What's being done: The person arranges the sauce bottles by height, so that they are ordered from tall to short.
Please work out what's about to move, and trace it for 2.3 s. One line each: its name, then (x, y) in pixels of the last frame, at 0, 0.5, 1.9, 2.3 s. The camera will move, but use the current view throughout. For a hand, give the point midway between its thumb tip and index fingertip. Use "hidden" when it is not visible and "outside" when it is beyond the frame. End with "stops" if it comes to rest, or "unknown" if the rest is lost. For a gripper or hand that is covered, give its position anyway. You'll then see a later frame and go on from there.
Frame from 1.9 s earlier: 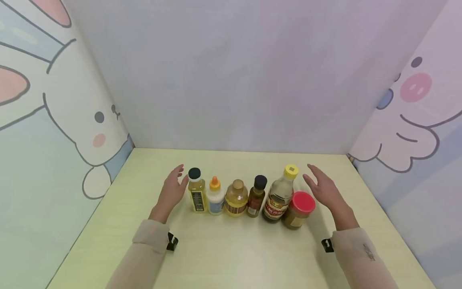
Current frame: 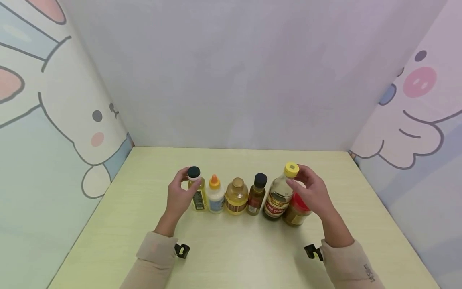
tall bottle with yellow cap: (279, 194) (279, 194) (265, 161) (256, 154)
right hand: (290, 175) (289, 173) (271, 136) (260, 126)

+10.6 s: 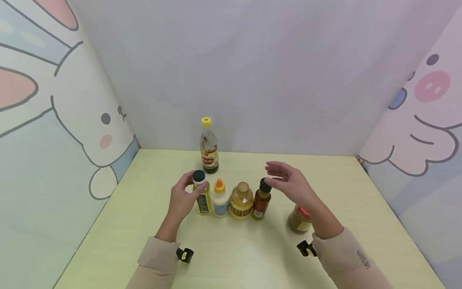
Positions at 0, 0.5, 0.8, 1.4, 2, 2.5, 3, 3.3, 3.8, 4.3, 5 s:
square oil bottle with dark green cap: (202, 195) (202, 193) (200, 186) (205, 168) (217, 162) (223, 159) (228, 158) (228, 157) (225, 154) stops
left hand: (201, 179) (200, 175) (198, 167) (203, 149) (219, 145) (225, 141) (231, 142) (232, 142) (229, 138) (227, 137) (224, 134)
right hand: (267, 173) (266, 186) stops

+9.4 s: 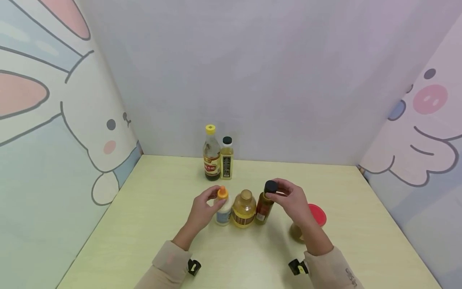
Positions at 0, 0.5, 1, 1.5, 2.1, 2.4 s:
small dark oil bottle with black cap and red label: (266, 203) (263, 191) (257, 178) (251, 169) (247, 166) (245, 165)
right hand: (269, 191) (267, 176) (260, 163) (253, 153) (249, 149) (246, 149)

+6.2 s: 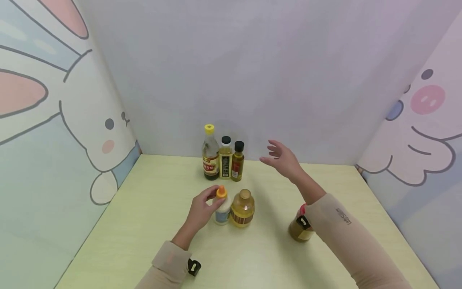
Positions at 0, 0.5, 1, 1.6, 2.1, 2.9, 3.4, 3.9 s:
white squeeze bottle with orange nozzle: (222, 207) (223, 207) (222, 207) (222, 207) (222, 207) (221, 206) (222, 196) (224, 180)
left hand: (223, 195) (223, 195) (223, 195) (223, 195) (223, 195) (223, 194) (222, 183) (224, 167)
right hand: (265, 149) (277, 158) (293, 175) (305, 192) (312, 203) (311, 215) stops

